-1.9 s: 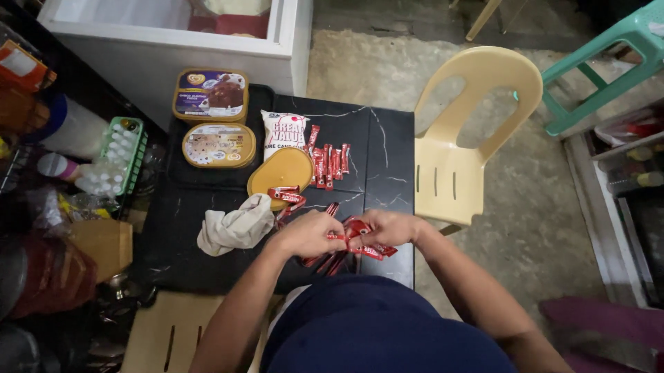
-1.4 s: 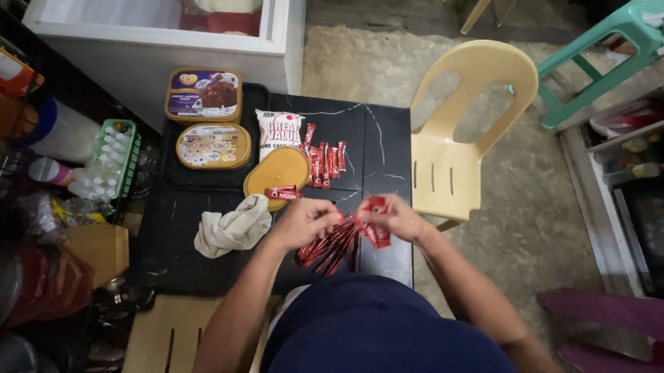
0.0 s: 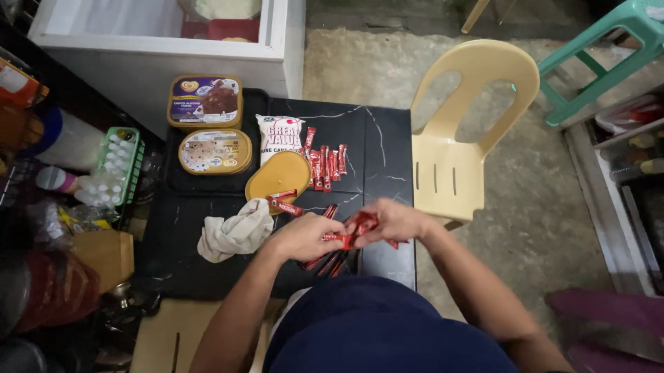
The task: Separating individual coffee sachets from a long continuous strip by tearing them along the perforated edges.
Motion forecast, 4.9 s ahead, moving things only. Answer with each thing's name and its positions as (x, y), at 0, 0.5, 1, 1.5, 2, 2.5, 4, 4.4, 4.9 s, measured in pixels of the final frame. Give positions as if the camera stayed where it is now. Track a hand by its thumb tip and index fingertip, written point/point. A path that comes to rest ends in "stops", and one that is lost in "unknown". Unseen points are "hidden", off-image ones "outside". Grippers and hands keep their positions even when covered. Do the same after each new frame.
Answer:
red Nescafe sachet strip: (332, 237) (334, 236) (310, 215) (344, 227) (337, 238) (340, 243) (309, 197) (309, 203) (315, 194)
bunch of red coffee sachets: (368, 225) (370, 234) (415, 220) (378, 240) (395, 234) (379, 237) (372, 186) (359, 168) (354, 164)
left hand: (342, 247)/(342, 241) (347, 237)/(344, 236) (310, 211)/(314, 217) (358, 241)/(354, 213) (337, 247)/(336, 238) (345, 255)/(344, 247) (312, 201)/(315, 200) (316, 202)/(322, 203) (314, 204)/(322, 184)
right hand: (360, 238)/(352, 227) (354, 242)/(350, 238) (395, 221)/(394, 220) (360, 219)/(352, 220) (380, 241)/(370, 228) (362, 240)/(352, 235) (366, 161)/(369, 173) (361, 139)/(359, 156) (368, 144)/(368, 143)

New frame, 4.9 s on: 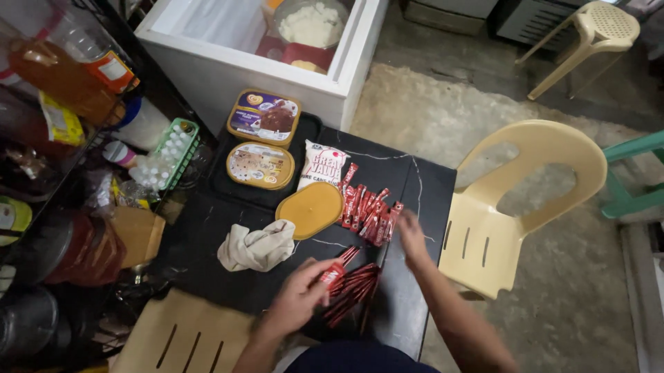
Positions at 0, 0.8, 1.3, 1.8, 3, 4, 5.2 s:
red Nescafe sachet strip: (331, 275) (400, 313) (387, 338) (387, 339) (383, 317) (387, 329) (375, 327)
bunch of red coffee sachets: hidden hidden hidden hidden (463, 308) (418, 334) (404, 326)
left hand: (327, 285)/(340, 265) (392, 323)/(405, 307) (394, 355)/(395, 341) (390, 348)/(381, 348) (376, 340)/(378, 323) (384, 336)/(378, 336) (386, 345)/(377, 335)
right hand: (399, 217)/(400, 212) (460, 303)/(451, 296) (415, 352)/(409, 344) (402, 351)/(402, 359) (446, 309)/(446, 309) (416, 329)/(414, 334) (392, 347)/(387, 323)

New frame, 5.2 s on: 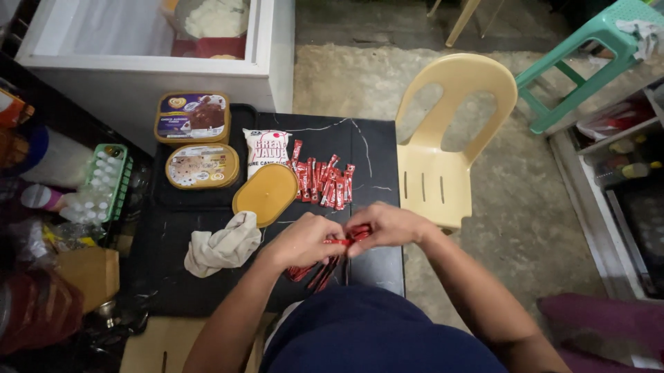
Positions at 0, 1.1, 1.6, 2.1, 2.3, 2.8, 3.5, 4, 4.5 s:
long folded red Nescafe sachet strip: (324, 273) (324, 273) (324, 273) (324, 273) (310, 228) (326, 191) (296, 216) (277, 294) (302, 276)
bunch of red coffee sachets: (360, 233) (355, 244) (338, 204) (342, 190) stops
left hand: (348, 252)/(341, 250) (348, 218)/(342, 217) (294, 243)/(286, 232) (302, 264)/(297, 255) (319, 270)/(321, 256) (342, 242)/(315, 200) (288, 217)/(286, 177) (338, 250)/(339, 243) (345, 255)/(340, 268)
right hand: (354, 253)/(347, 238) (359, 210)/(341, 223) (337, 183)/(336, 199) (379, 229)/(374, 232) (364, 257)/(358, 257) (376, 221)/(373, 215) (393, 224)/(381, 212) (354, 251)/(343, 251) (359, 256)/(354, 257)

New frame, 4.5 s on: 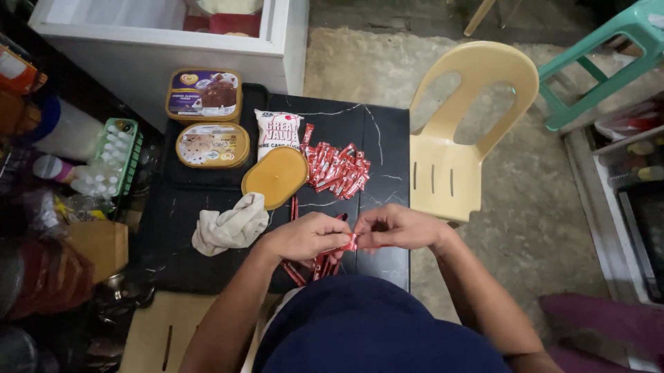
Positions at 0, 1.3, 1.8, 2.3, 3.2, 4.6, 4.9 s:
long folded red Nescafe sachet strip: (332, 254) (340, 255) (350, 257) (350, 257) (349, 253) (341, 255) (331, 266)
bunch of red coffee sachets: hidden (380, 204) (398, 210) (408, 199) (368, 218) (387, 203) (367, 231)
left hand: (348, 241)/(343, 252) (334, 222)/(334, 216) (339, 260)/(346, 229) (336, 239)/(339, 239) (346, 224)/(346, 229) (346, 239)/(344, 234) (346, 246)/(342, 236)
right hand: (362, 241)/(357, 243) (371, 211)/(368, 215) (386, 222)/(386, 223) (390, 208)/(388, 199) (356, 226)/(352, 231) (370, 208)/(370, 203) (357, 249)/(356, 243)

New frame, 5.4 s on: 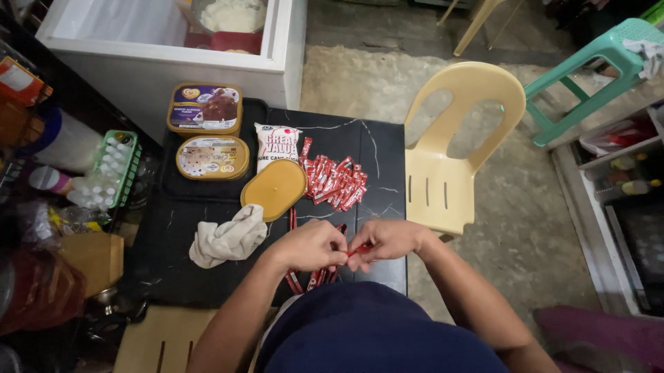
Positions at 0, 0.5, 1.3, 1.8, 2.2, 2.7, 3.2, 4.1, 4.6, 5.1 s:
long folded red Nescafe sachet strip: (327, 269) (323, 255) (324, 258) (321, 268) (317, 270) (316, 264) (326, 262) (336, 259) (316, 263) (322, 256)
bunch of red coffee sachets: (363, 248) (385, 231) (403, 217) (362, 239) (369, 242) (375, 230) (397, 231) (369, 248) (372, 240) (393, 237)
left hand: (344, 260)/(341, 258) (343, 223)/(345, 219) (326, 253)/(327, 252) (341, 260)/(338, 259) (342, 249)/(342, 255) (347, 241)/(350, 224) (336, 237)/(342, 242) (347, 269)/(344, 261) (352, 245)/(349, 248) (338, 244)/(349, 231)
right hand: (356, 266)/(353, 266) (371, 199)/(365, 208) (382, 209)/(384, 214) (351, 264)/(351, 260) (352, 258)/(351, 260) (356, 209)/(352, 222) (376, 227)/(379, 235) (357, 265)/(356, 261) (356, 248)/(356, 249) (374, 215)/(372, 221)

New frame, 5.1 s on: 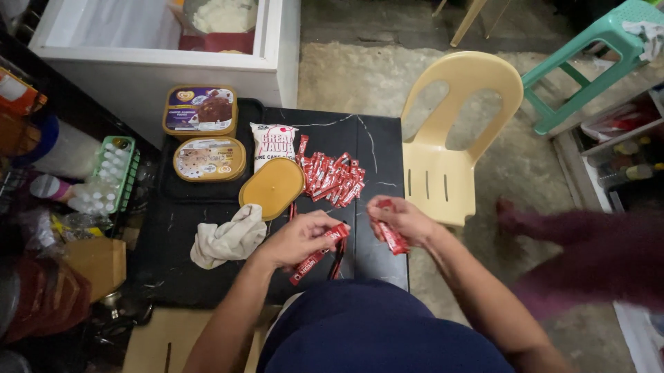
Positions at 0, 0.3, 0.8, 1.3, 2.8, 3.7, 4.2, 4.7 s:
long folded red Nescafe sachet strip: (320, 252) (316, 257) (326, 247) (334, 247) (340, 250) (350, 246) (349, 251) (339, 230)
bunch of red coffee sachets: (390, 230) (374, 226) (421, 208) (374, 234) (416, 221) (395, 234) (382, 246) (399, 224)
left hand: (335, 240)/(346, 226) (344, 238)/(346, 214) (334, 241)/(337, 239) (353, 254)/(346, 250) (362, 256)/(356, 228) (354, 254)/(349, 243) (361, 259)/(358, 257) (337, 222)/(341, 228)
right hand: (371, 209)/(369, 215) (354, 227)/(357, 231) (397, 203)/(398, 207) (362, 253)/(371, 248) (394, 225)/(400, 229) (382, 255)/(375, 249) (370, 265)/(365, 263) (385, 218)/(384, 221)

